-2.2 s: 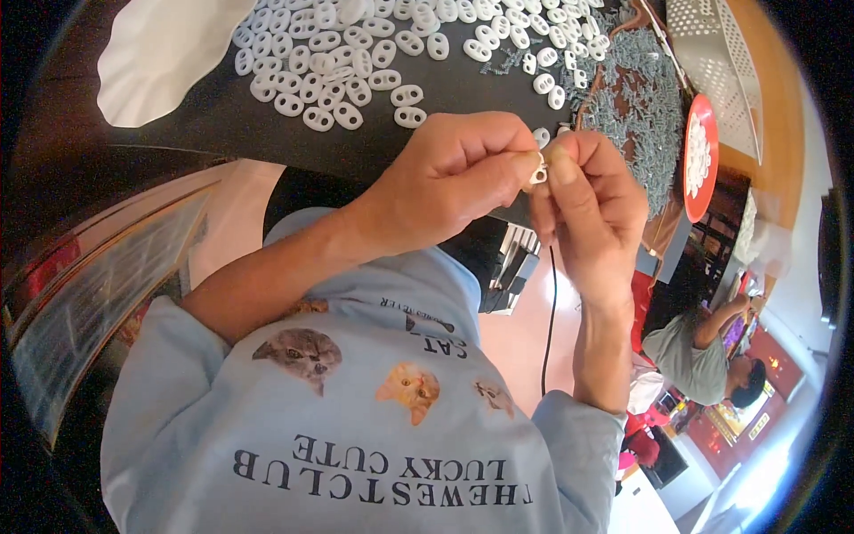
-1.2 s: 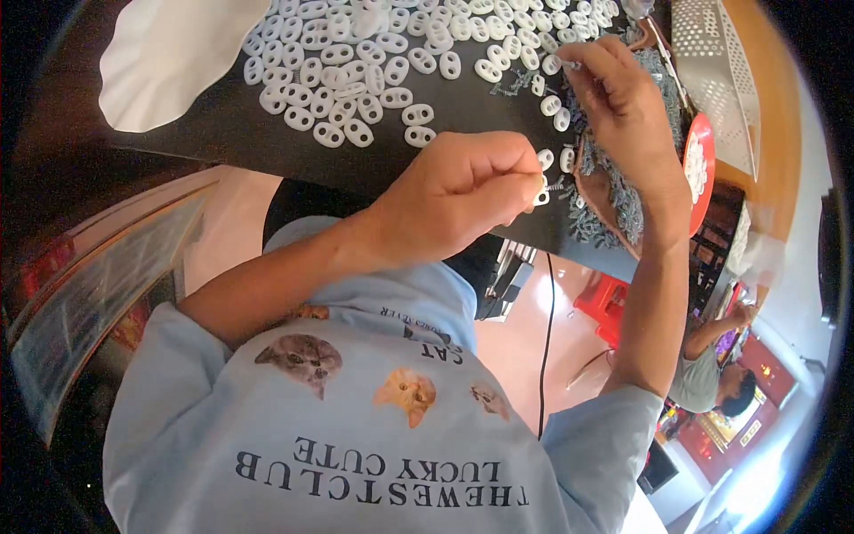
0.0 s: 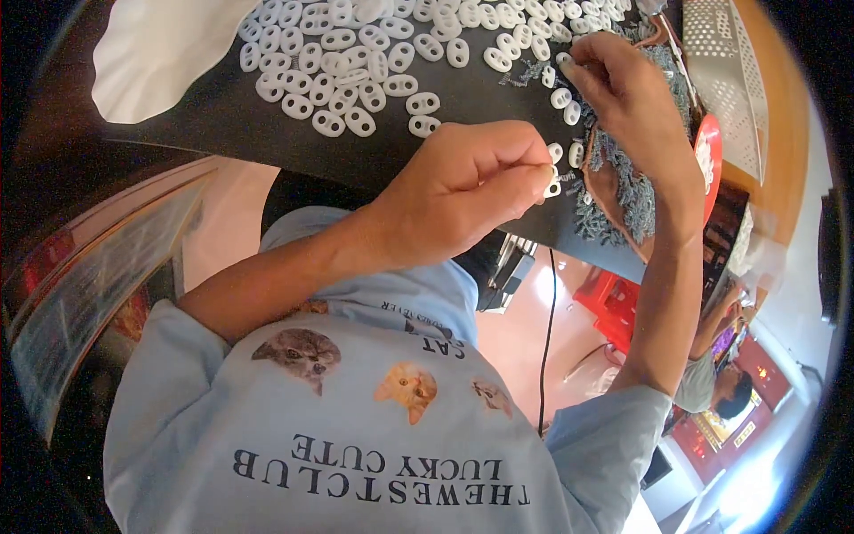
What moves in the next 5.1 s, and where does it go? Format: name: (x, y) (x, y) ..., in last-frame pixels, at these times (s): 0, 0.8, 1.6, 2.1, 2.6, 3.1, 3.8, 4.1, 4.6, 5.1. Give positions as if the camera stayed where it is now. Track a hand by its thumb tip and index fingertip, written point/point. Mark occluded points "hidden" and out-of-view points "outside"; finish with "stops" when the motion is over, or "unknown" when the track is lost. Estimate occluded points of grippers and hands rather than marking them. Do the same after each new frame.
white plastic cord lock insert: (552, 184) (547, 191) (546, 198) (545, 196) (544, 203) (546, 212) hidden hidden hidden hidden
white oval cord lock shell: (564, 63) (576, 174) (569, 182) (556, 188) (557, 200) (552, 213) (549, 214) (545, 218) (540, 224) (553, 223)
left hand: (543, 176)/(536, 199) (538, 183)/(532, 203) (538, 194)/(529, 213) (535, 191)/(528, 213) (539, 192)/(535, 218) (543, 198)/(532, 216) (542, 200)/(529, 219) (530, 208)/(515, 221) (529, 203)/(511, 217) (543, 211)/(524, 226)
right hand: (578, 67)/(584, 56) (586, 165)/(584, 178) (579, 176)/(579, 189) (558, 176)/(556, 190) (525, 217)/(560, 185) (530, 227)/(560, 196) (519, 215)/(557, 204) (514, 217)/(550, 218) (513, 232)/(548, 206) (530, 229)/(558, 207)

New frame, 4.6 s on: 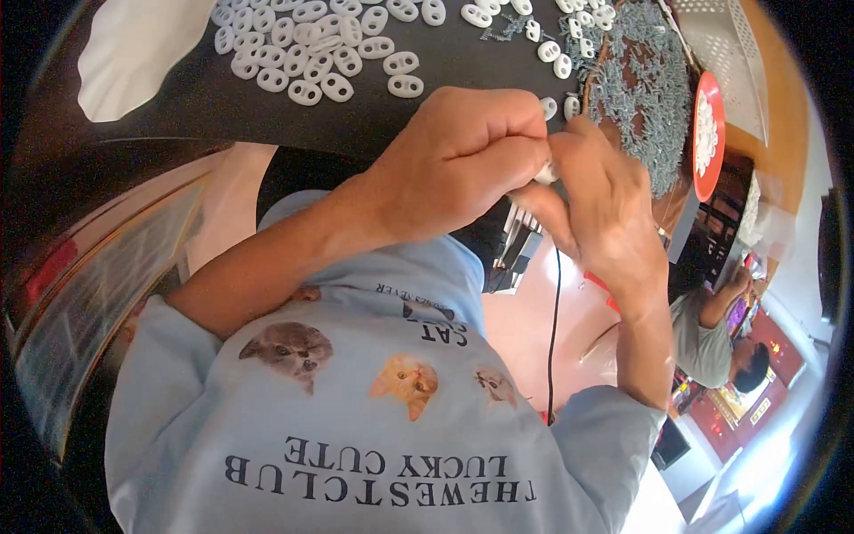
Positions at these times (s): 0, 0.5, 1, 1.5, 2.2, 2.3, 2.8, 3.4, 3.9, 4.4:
white oval cord lock shell: (546, 174) (560, 169) (709, 112) hidden hidden hidden hidden hidden hidden hidden
white plastic cord lock insert: hidden hidden hidden hidden outside outside outside (584, 52) (580, 164) (570, 165)
left hand: (532, 148)/(515, 167) (548, 155)/(529, 174) (544, 161)/(524, 173) (537, 164)/(512, 172) (539, 170)/(520, 173) (540, 171)/(521, 173) (548, 172)/(525, 174) (560, 186)/(575, 168) (572, 154)/(561, 162) (563, 171)/(560, 180)
right hand: (518, 186)/(552, 155) (536, 180)/(564, 153) (712, 121)/(711, 123) outside outside outside outside (581, 166)/(568, 180) (585, 176)/(582, 184) (594, 174)/(592, 175)

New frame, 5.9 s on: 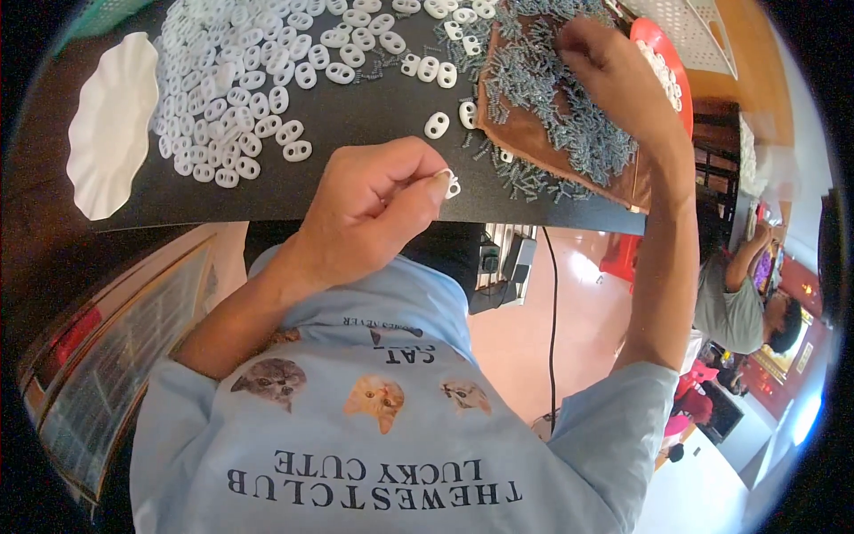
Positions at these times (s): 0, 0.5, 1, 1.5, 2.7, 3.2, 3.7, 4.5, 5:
white plastic cord lock insert: hidden (448, 185) (445, 182) (431, 156) (440, 162) (442, 161) (443, 164) (434, 178) (428, 173)
right hand: (566, 50)/(563, 37) (578, 45)/(573, 31) (561, 53)/(565, 45) (562, 93)/(569, 90) (475, 157)/(479, 151) (465, 156)/(472, 154) (465, 156)/(473, 166) (458, 157)/(463, 180) (446, 161)/(455, 169)

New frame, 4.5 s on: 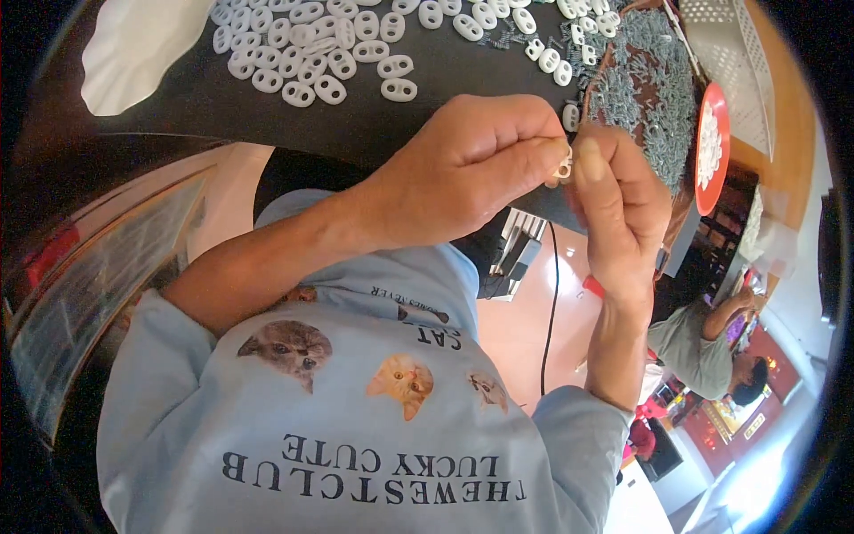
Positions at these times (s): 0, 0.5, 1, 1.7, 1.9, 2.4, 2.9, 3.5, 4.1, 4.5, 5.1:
white plastic cord lock insert: (563, 166) (561, 159) (551, 149) (559, 142) (555, 125) (550, 131) (555, 132) (541, 114) (532, 131) (531, 164) (521, 151)
small metal spring: hidden hidden hidden (575, 139) hidden hidden hidden (556, 106) (550, 126) (550, 160) (541, 147)
white oval cord lock shell: hidden hidden hidden hidden hidden outside outside (554, 96) (586, 141) (576, 168) (570, 149)
left hand: (566, 157)/(549, 179) (562, 150)/(543, 175) (547, 137)/(536, 164) (552, 133)/(545, 159) (550, 124)/(545, 148) (537, 123)/(536, 144) (540, 124)/(537, 144) (521, 107)/(534, 132) (513, 114)/(522, 143) (524, 147)/(520, 177) (503, 124)/(508, 155)
right hand: (583, 155)/(572, 175) (580, 155)/(576, 164) (572, 145)/(571, 156) (612, 114)/(598, 120) (611, 42)/(603, 48) outside outside (565, 119)/(557, 81) (612, 131)/(576, 138) (590, 148)/(574, 175) (535, 120)/(520, 112)

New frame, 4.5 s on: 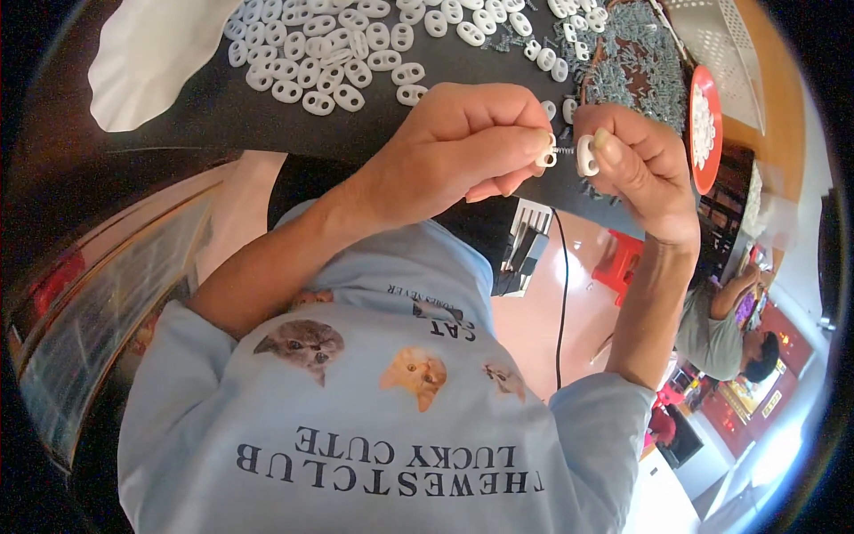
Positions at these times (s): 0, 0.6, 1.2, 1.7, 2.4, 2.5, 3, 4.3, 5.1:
white plastic cord lock insert: (547, 154) (538, 143) (533, 135) (545, 140) (550, 135) (549, 137) (559, 142) (555, 159) hidden
small metal spring: (563, 150) (555, 138) (551, 130) (557, 136) hidden hidden hidden hidden hidden
white oval cord lock shell: (586, 155) (579, 139) (572, 123) (573, 135) (561, 130) (563, 127) (571, 141) (565, 156) (547, 171)
left hand: (540, 139)/(538, 167) (520, 120)/(526, 147) (520, 115)/(526, 144) (537, 128)/(537, 156) (547, 125)/(544, 153) (549, 124)/(547, 151) (561, 124)/(557, 148) (566, 138)/(552, 157) (544, 148)/(512, 164)
right hand: (597, 136)/(584, 162) (547, 115)/(532, 109) (584, 119)/(563, 126) (587, 128)/(568, 143) (570, 126)/(556, 139) (555, 132)/(555, 132) (545, 157)/(567, 121) (528, 179)/(569, 142) (531, 175)/(544, 143)

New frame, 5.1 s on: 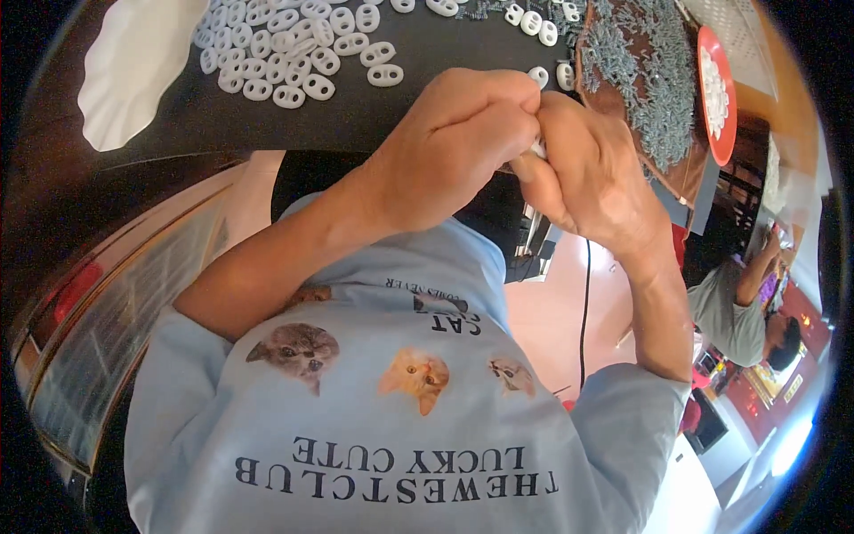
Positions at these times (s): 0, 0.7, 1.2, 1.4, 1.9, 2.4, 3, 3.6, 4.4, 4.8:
white oval cord lock shell: (536, 150) (533, 140) (535, 135) (539, 135) (549, 136) (566, 109) (731, 106) hidden hidden hidden
left hand: (527, 123)/(491, 145) (528, 116)/(504, 150) (527, 108)/(507, 140) (523, 108)/(504, 140) (531, 114)/(514, 144) (558, 104)/(547, 137) (553, 126)/(525, 149) (555, 134)/(527, 145) (554, 154)/(534, 154) (555, 159)/(530, 155)
right hand: (522, 156)/(533, 118) (514, 152)/(534, 129) (513, 146)/(529, 117) (517, 148)/(528, 118) (568, 133)/(571, 140) (579, 110)/(568, 127) (742, 107)/(732, 117) outside outside outside

